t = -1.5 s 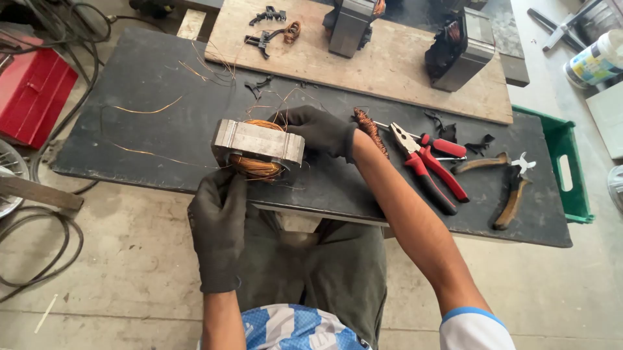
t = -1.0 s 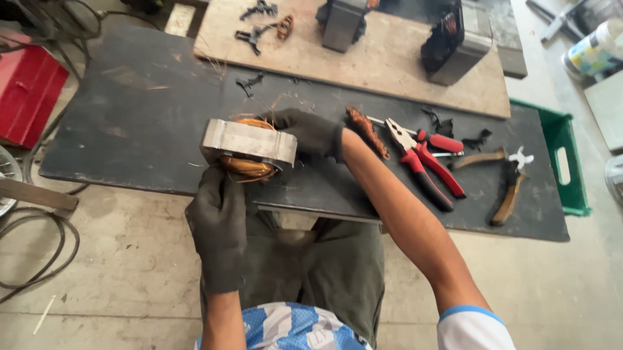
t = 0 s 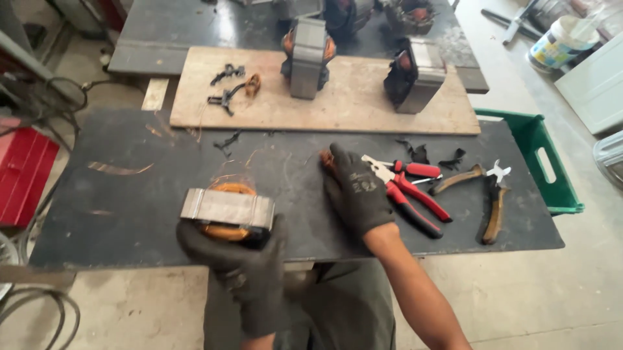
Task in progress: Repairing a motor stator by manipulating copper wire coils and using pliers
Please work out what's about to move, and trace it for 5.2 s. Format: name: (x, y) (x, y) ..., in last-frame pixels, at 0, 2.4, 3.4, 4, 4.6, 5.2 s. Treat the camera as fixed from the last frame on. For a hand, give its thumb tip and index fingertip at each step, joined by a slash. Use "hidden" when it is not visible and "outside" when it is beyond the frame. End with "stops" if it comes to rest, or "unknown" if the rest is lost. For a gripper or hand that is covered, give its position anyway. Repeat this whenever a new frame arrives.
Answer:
metal motor stator with copper windings: (228, 212) (189, 198) stops
long spindle-shaped copper wire bundle: (331, 165) outside outside outside outside outside
right hand: (327, 178)/(333, 146) outside outside outside outside outside

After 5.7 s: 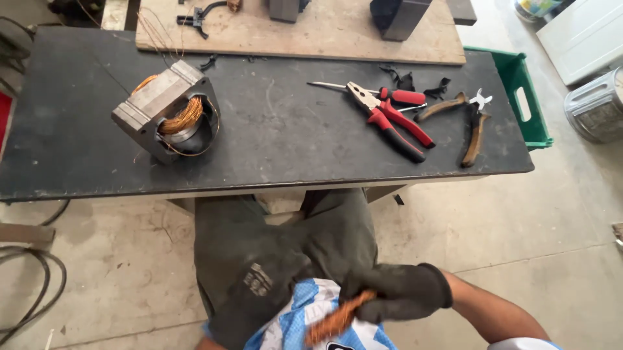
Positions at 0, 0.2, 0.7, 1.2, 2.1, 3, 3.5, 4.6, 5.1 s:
long spindle-shaped copper wire bundle: (340, 318) (327, 260) (321, 319) (306, 223) (309, 153) (293, 267) (278, 202) (234, 237) (214, 223)
left hand: (296, 272)/(305, 259) (313, 292)/(318, 288) (302, 278)/(308, 274) (286, 275)/(301, 260) (255, 189)/(278, 165) (269, 206)/(279, 193) (249, 205)/(261, 201) (239, 246)/(225, 230) (211, 234)/(209, 215)
right hand: (359, 299)/(351, 291) (347, 268)/(349, 251) (352, 313)/(342, 292) (341, 244)/(338, 230) (345, 173)/(323, 160) (325, 246)/(298, 236) (282, 208)/(276, 199) (252, 222)/(240, 214) (237, 210)/(232, 196)

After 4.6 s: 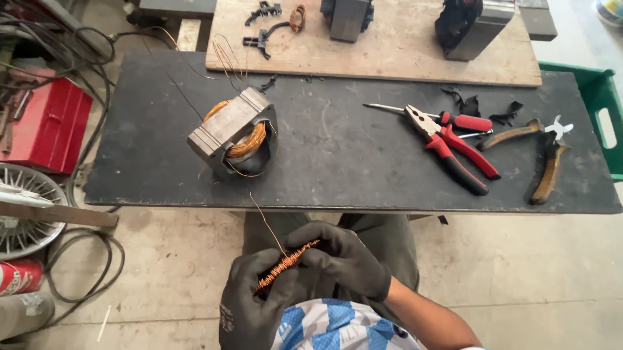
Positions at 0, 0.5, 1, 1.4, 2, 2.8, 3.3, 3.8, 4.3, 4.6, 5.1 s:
metal motor stator with copper windings: (233, 133) (233, 133) (233, 133) (233, 133) (233, 133) (233, 133) (233, 133) (257, 149) (267, 156) stops
long spindle-shaped copper wire bundle: (286, 264) (270, 251) (257, 234) (270, 216) (268, 217) (259, 199) (251, 189) (312, 194) (327, 190) (319, 195) (316, 198)
left hand: (290, 273)/(277, 255) (264, 258)/(261, 236) (246, 248)/(229, 218) (268, 239)/(250, 226) (246, 236)/(233, 222) (218, 195)/(227, 205) (217, 190)/(226, 185) (288, 207)/(289, 195) (274, 216)/(277, 214) (217, 159)/(224, 146) (206, 146)/(213, 132)
right hand: (305, 252)/(293, 242) (294, 243)/(290, 227) (278, 223)/(277, 208) (266, 215)/(264, 183) (264, 226)/(252, 207) (265, 204)/(252, 178) (253, 181)/(269, 180) (307, 210)/(304, 180) (337, 184)/(323, 165) (343, 186)/(322, 172) (336, 214)/(325, 170)

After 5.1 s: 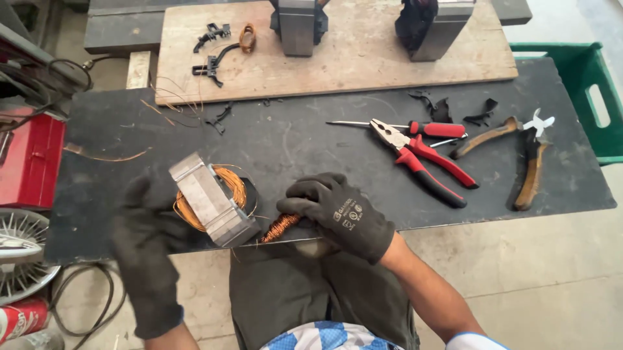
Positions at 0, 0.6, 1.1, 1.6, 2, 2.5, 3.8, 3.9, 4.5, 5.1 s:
long spindle-shaped copper wire bundle: (283, 225) (282, 223) (286, 214) (287, 209) (298, 200) stops
small copper wire coil: (247, 39) (247, 39) (247, 39) (247, 39) (247, 39) hidden (335, 318) (334, 319) (346, 325) (361, 299)
left hand: (139, 201)/(150, 182) (85, 198)/(109, 188) (169, 250)/(177, 236) (183, 263)/(192, 246) (166, 278)/(173, 262) (138, 298)/(151, 278) outside/(323, 336) (328, 346)/(326, 325) outside/(338, 332) outside/(345, 334)
right hand: (296, 249)/(279, 203) (299, 228)/(280, 201) (302, 217)/(273, 204) (301, 214)/(275, 201) (244, 81)/(233, 60) (222, 33)/(226, 24) outside/(336, 346) outside/(335, 342) outside/(350, 342) (369, 317)/(361, 320)

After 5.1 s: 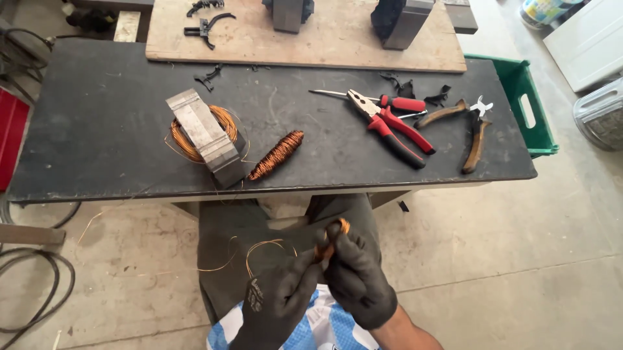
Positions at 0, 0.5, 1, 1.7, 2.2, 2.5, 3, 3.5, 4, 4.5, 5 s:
small copper wire coil: (333, 238) (312, 282) (333, 280) (317, 243) (315, 298) (331, 269) (303, 266) (318, 252) (306, 286) (450, 237) (401, 250)
left hand: (313, 270)/(320, 250) (288, 271)/(295, 261) (308, 271)/(312, 263) (300, 276)/(300, 277) (300, 280)/(304, 272) (299, 265)/(305, 265) (292, 281)/(298, 276) (304, 276)/(305, 271) (283, 291)/(287, 284) (196, 275)/(187, 286) (150, 262)/(119, 235)
right hand: (340, 237)/(333, 239) (317, 289)/(313, 294) (343, 281)/(327, 289) (312, 256)/(307, 253) (321, 302)/(309, 309) (324, 289)/(322, 294) (305, 285)/(302, 288) (314, 268)/(318, 278) (314, 300)/(299, 301) (458, 246)/(451, 251) (405, 265)/(400, 252)

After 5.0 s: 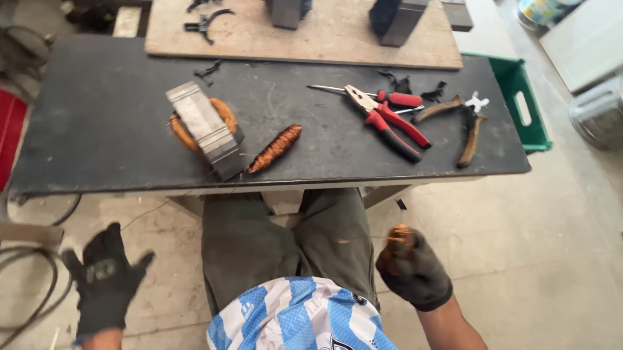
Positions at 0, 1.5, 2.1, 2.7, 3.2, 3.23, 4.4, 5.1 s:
small copper wire coil: (398, 243) (313, 293) (314, 284) (329, 244) (311, 261) (311, 266) (299, 270) (319, 257)
left hand: (149, 253)/(119, 226) (315, 293)/(320, 281) (302, 267)/(313, 271) (312, 265)/(314, 260) (326, 297)/(313, 236) (328, 296)/(315, 239) (317, 272)/(305, 237) (296, 258)/(301, 252)
right hand: (402, 257)/(397, 243) (324, 312)/(322, 320) (319, 296)/(321, 308) (326, 257)/(319, 259) (313, 267)/(308, 283) (314, 270)/(308, 288) (308, 275)/(301, 262) (324, 250)/(320, 252)

